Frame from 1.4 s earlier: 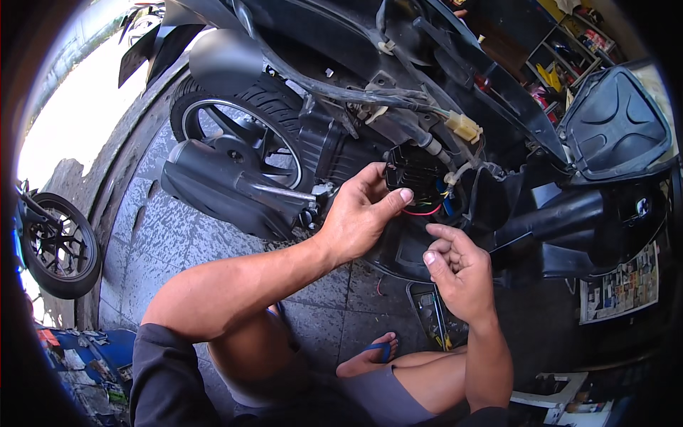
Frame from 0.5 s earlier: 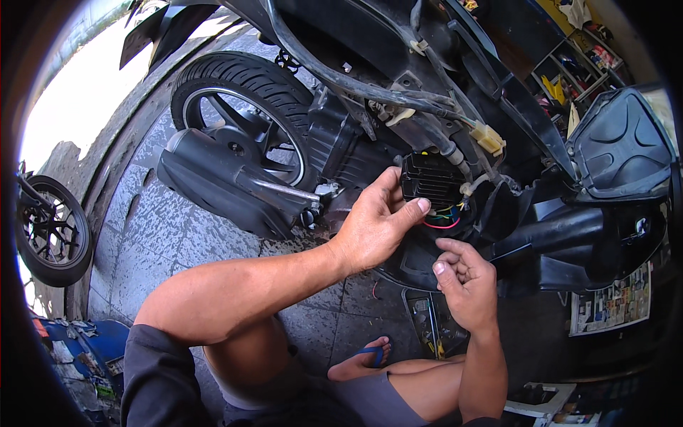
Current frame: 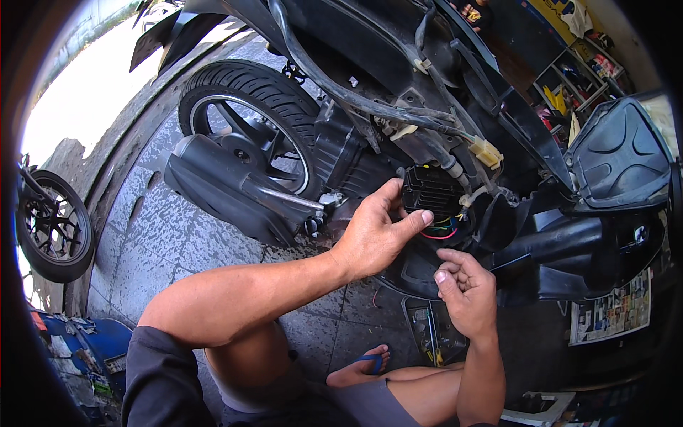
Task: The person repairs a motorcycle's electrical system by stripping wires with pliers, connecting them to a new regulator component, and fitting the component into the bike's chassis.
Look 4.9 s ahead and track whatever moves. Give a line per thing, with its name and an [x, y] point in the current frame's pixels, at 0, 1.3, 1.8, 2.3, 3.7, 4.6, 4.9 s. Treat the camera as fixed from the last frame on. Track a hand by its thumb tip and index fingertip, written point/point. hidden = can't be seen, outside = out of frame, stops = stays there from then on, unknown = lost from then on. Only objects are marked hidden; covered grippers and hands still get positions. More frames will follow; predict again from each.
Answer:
left hand: [431, 217]/[425, 196] [428, 216]/[425, 189] [432, 209]/[429, 188] [431, 215]/[414, 185] [433, 220]/[422, 200] [431, 208]/[416, 174] [432, 206]/[415, 173]
right hand: [439, 275]/[440, 253] [427, 272]/[428, 254] [441, 233]/[425, 228] [461, 221]/[453, 215] [455, 232]/[460, 222] [452, 222]/[456, 217] [454, 222]/[456, 216]

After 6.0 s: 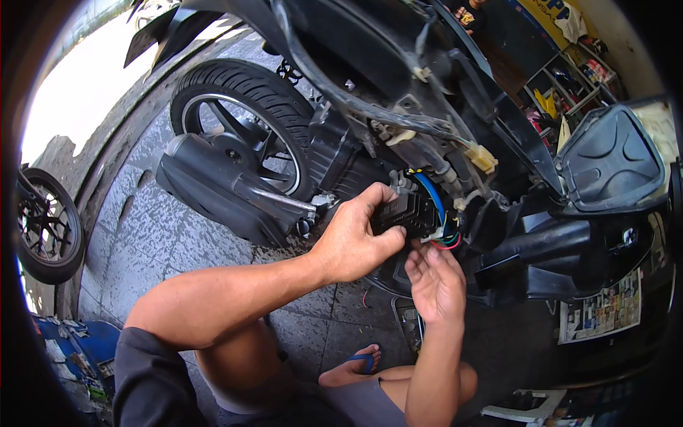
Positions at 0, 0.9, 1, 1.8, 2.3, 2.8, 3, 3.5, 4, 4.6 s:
black finned regulator with wired plug: [409, 213] [398, 312] [400, 311] [394, 228] [418, 197] [425, 193] stops
left hand: [398, 233]/[396, 211] [362, 330]/[383, 315] [364, 328]/[386, 311] [392, 235]/[382, 226] [423, 205]/[409, 183] [433, 196]/[416, 177] [433, 194]/[414, 171] [444, 195]/[420, 176] [437, 198]/[419, 182] [434, 199]/[417, 178]
right hand: [435, 252]/[432, 238] [414, 320]/[432, 299] [411, 323]/[428, 302] [438, 313]/[445, 296] [460, 331]/[461, 317] [453, 324]/[451, 314] [447, 321]/[445, 312] [450, 322]/[447, 313] [453, 324]/[450, 316] [479, 265]/[497, 242]

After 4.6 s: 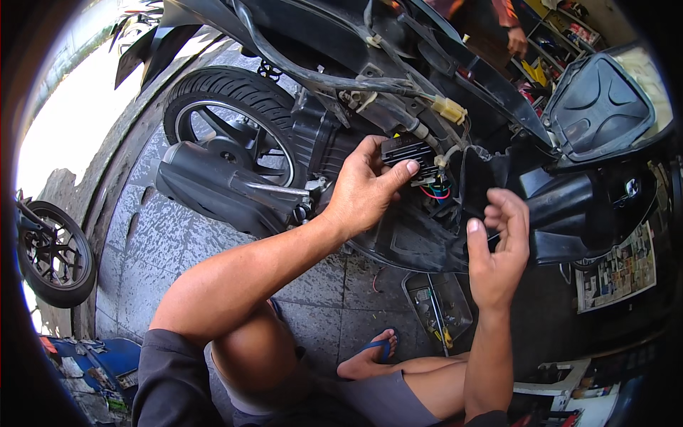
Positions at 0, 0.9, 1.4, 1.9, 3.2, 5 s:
black finned regulator with wired plug: [409, 159] [434, 163] [423, 158] [418, 159] [404, 162] [410, 177]
right hand: [475, 224]/[489, 197] [461, 177]/[469, 150] [451, 174]/[456, 147] [457, 175]/[455, 150] [468, 223]/[479, 184] unknown

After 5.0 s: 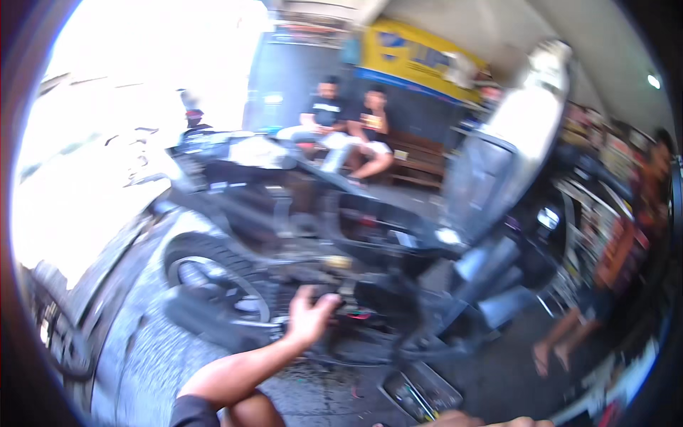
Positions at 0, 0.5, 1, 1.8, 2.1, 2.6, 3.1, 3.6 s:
black finned regulator with wired plug: [326, 300] [334, 295] [327, 293] [302, 301] [294, 300] [269, 313] [307, 307] [307, 302]
left hand: [327, 295]/[315, 287] [333, 296]/[322, 289] [329, 296]/[321, 289] [301, 299]/[293, 290] [283, 296]/[279, 291] [266, 311]/[266, 305] [310, 313]/[299, 302] [307, 307]/[300, 301]

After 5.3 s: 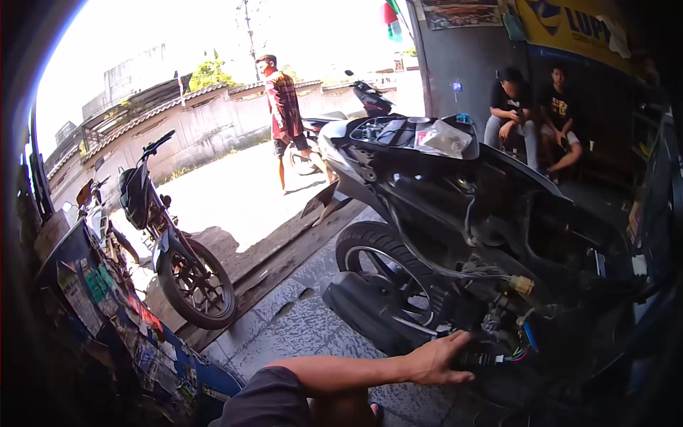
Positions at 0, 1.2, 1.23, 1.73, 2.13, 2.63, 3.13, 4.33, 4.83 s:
black finned regulator with wired plug: [475, 357] [473, 374] stops
left hand: [470, 375]/[476, 337] [427, 338]/[426, 323] [427, 337]/[425, 322] [429, 334]/[426, 322] [430, 332]/[426, 321] [433, 332]/[430, 322] [426, 332]/[424, 326] [427, 326]/[423, 321] [433, 328]/[428, 324]
right hand: [514, 425]/[539, 406] [422, 348]/[441, 335] [424, 348]/[443, 335] [431, 337]/[446, 329] [432, 334]/[445, 331] [442, 334]/[449, 328] [432, 326]/[451, 322] stops

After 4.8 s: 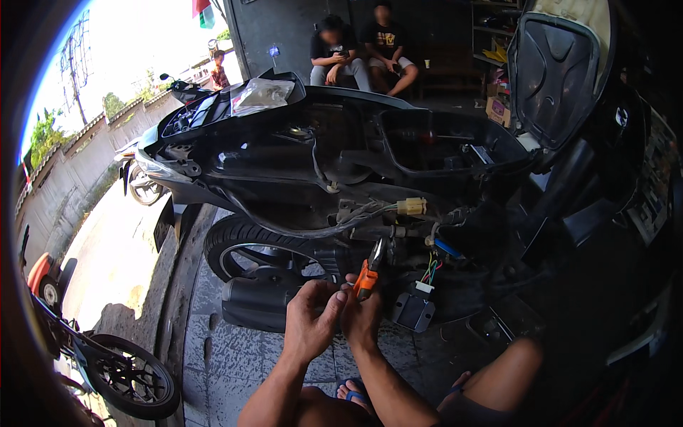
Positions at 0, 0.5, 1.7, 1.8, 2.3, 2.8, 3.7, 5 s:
orange-handled pliers: [369, 273] [376, 273] [400, 297] [407, 301] [441, 284] [426, 266] [428, 260] [431, 255]
left hand: [343, 293]/[336, 291] [339, 297]/[334, 295] [376, 248]/[383, 247] [379, 238]/[388, 238] [381, 240]/[391, 245] [418, 250]/[421, 253] [416, 240]/[422, 245] [415, 237]/[422, 237]
right hand: [345, 286]/[358, 270] [352, 280]/[366, 270] [384, 316]/[383, 296] [394, 325]/[393, 302] [444, 309]/[437, 291] [435, 285]/[444, 277] [434, 282]/[437, 269] [437, 278]/[446, 250]

